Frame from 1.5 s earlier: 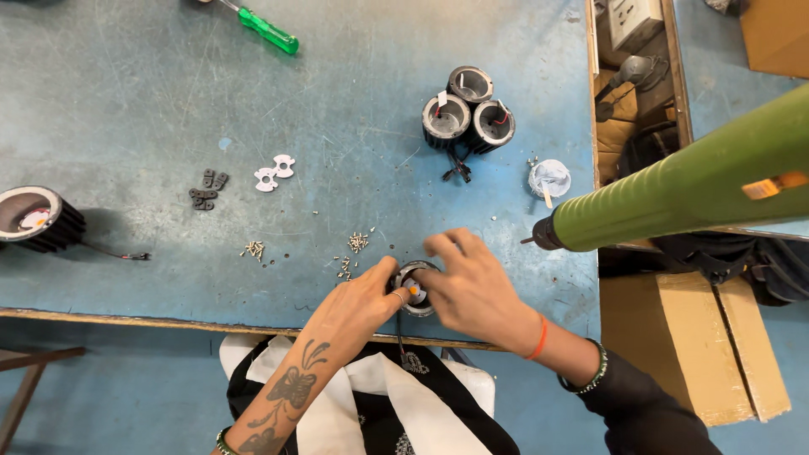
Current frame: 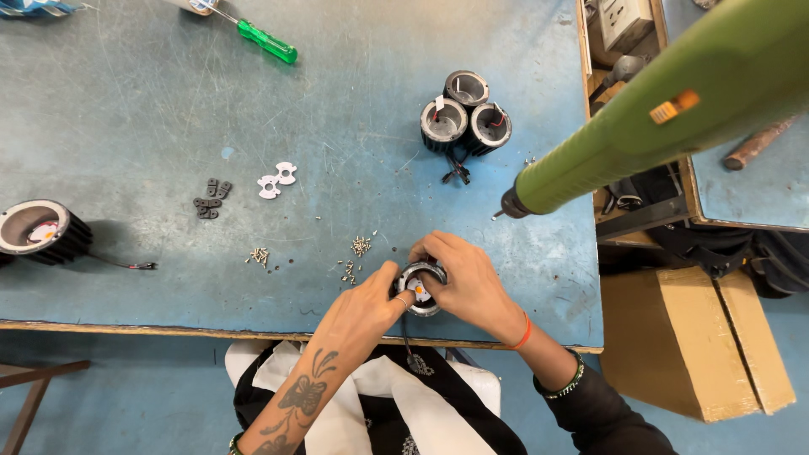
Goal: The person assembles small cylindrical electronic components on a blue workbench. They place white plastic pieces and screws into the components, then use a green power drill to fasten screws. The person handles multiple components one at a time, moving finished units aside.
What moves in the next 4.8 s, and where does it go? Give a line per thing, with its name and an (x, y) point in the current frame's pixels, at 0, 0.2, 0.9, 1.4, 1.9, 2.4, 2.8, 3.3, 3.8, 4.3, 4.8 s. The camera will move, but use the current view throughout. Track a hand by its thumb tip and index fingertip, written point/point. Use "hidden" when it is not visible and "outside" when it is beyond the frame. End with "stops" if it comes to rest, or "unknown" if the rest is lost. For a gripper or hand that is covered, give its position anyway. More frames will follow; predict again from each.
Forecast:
left hand: (387, 308)/(409, 290) (389, 309)/(409, 291) (391, 310)/(407, 290) (390, 311)/(410, 292) (390, 310)/(415, 291) (391, 313)/(415, 294) (392, 311)/(411, 292) (398, 312)/(408, 297) (400, 314)/(412, 298) stops
right hand: (425, 276)/(418, 258) (424, 277)/(418, 256) (424, 299)/(425, 292) (425, 299)/(423, 289) (439, 289)/(427, 282) (423, 279)/(410, 245) (422, 276)/(410, 250) (425, 288)/(403, 256) (421, 286)/(404, 257) (426, 284)/(405, 257) (430, 290)/(408, 255)

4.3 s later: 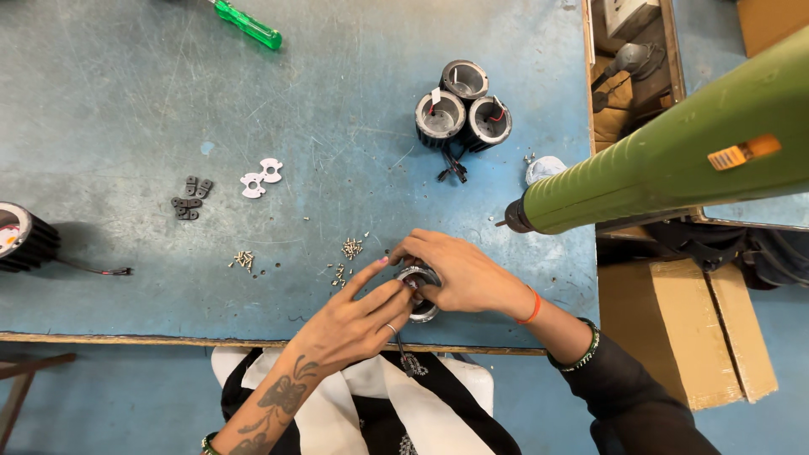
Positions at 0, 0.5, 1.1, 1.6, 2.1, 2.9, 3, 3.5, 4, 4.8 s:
left hand: (393, 318)/(407, 301) (395, 324)/(405, 311) (393, 322)/(401, 314) (403, 318)/(415, 306) (393, 319)/(406, 310) (391, 314)/(399, 298) (392, 313)/(399, 299) (388, 316)/(396, 300) (413, 315)/(386, 267) (392, 316)/(398, 293)
right hand: (419, 290)/(398, 262) (423, 296)/(401, 260) (438, 326)/(428, 297) (444, 315)/(440, 298) (442, 325)/(432, 302) (434, 318)/(423, 299) (427, 314)/(424, 297) (415, 299)/(416, 295) stops

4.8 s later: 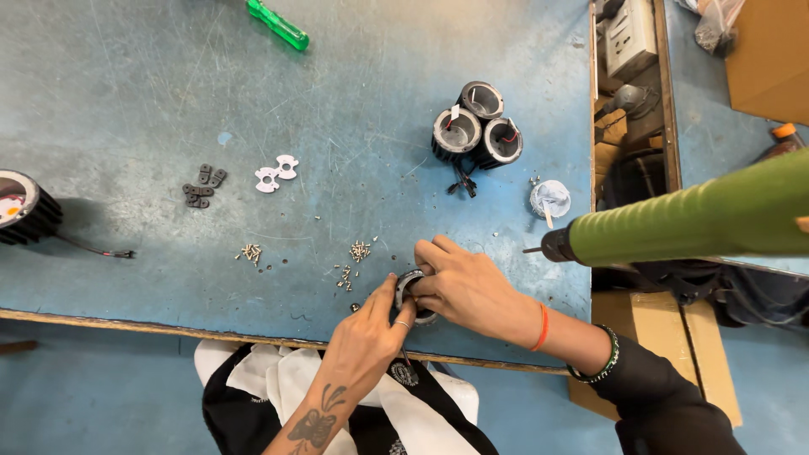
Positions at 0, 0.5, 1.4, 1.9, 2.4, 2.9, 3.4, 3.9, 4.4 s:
right hand: (423, 307)/(420, 298) (443, 329)/(430, 301) (437, 329)/(425, 300) (432, 303)/(428, 270) (423, 309)/(407, 270) (422, 309)/(407, 273) (432, 297)/(420, 268) (429, 319)/(427, 293) (417, 333)/(421, 303)

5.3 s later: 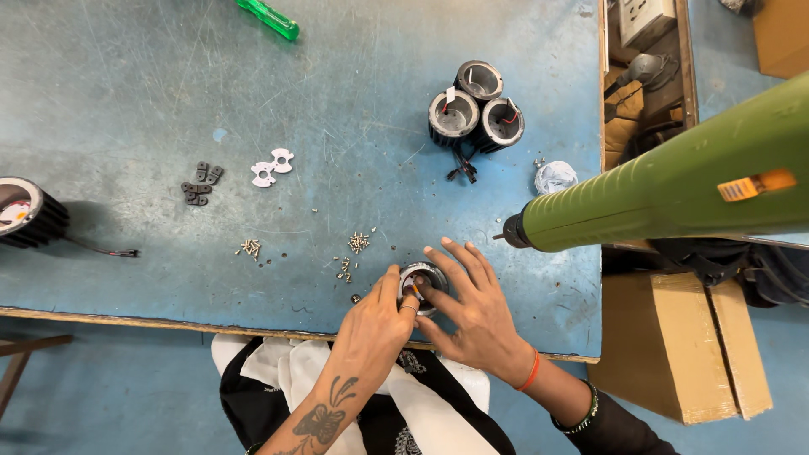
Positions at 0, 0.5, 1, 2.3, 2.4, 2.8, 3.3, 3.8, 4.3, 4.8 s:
small silver screw: hidden hidden hidden hidden hidden (501, 234) (490, 247) (493, 232) (478, 233) (475, 236)
right hand: (417, 319)/(420, 288) (421, 325)/(426, 296) (393, 227)/(385, 217) (365, 234)/(368, 226) (385, 226)/(388, 219) (503, 246)/(501, 234) (495, 252)/(495, 241) (493, 238)/(496, 224) (478, 241)/(480, 227) (469, 246)/(472, 233)

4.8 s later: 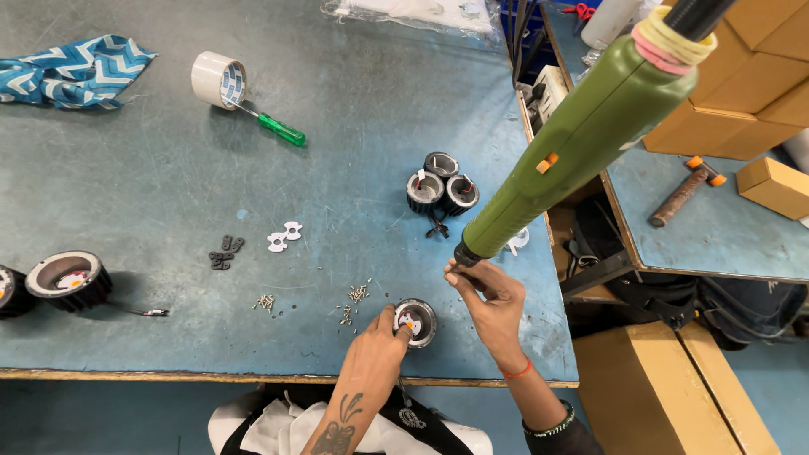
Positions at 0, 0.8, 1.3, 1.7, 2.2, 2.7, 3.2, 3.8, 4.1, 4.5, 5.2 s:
green electric screwdriver: (575, 139) (575, 139) (575, 139) (575, 139) (617, 157) (630, 216) (610, 235) (596, 267) (536, 259) (507, 248) (477, 259)
small silver screw: (454, 267) (450, 254) (460, 262) (469, 269) (478, 283) (465, 314) (460, 325) (428, 334) hidden hidden hidden
right hand: (450, 278)/(451, 268) (447, 264)/(453, 251) (463, 257)/(470, 241) (496, 270)/(509, 224) (581, 219)/(566, 160) (628, 243)/(625, 155) (636, 274)/(559, 207) (636, 306)/(538, 261) (565, 295)/(498, 248) (526, 282)/(466, 244) (487, 297)/(436, 256)

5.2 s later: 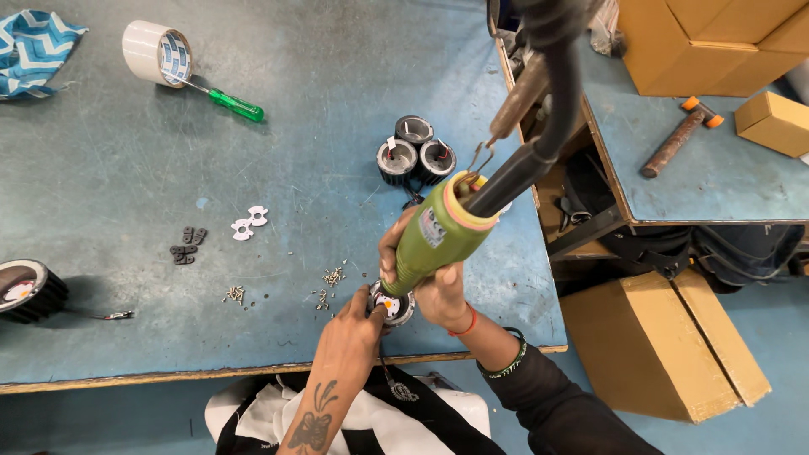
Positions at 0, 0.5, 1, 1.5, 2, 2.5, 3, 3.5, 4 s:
green electric screwdriver: (432, 236) (429, 242) (445, 231) (541, 190) (520, 177) (520, 182) (536, 187) (561, 202) (536, 250)
left hand: (380, 328)/(379, 310) (378, 328)/(378, 310) (376, 329)/(378, 311) (369, 335)/(378, 310) (376, 331)/(385, 300) (326, 266)/(325, 261) (322, 262)/(318, 260) (376, 315)/(369, 305) (391, 325)/(356, 301)
right hand: (451, 274)/(401, 232) (447, 277)/(395, 236) (462, 271)/(407, 228) (573, 249)/(485, 211) (560, 238)/(482, 196) (562, 234)/(485, 193) (569, 237)/(489, 194) (617, 247)/(499, 208) (607, 288)/(477, 243)

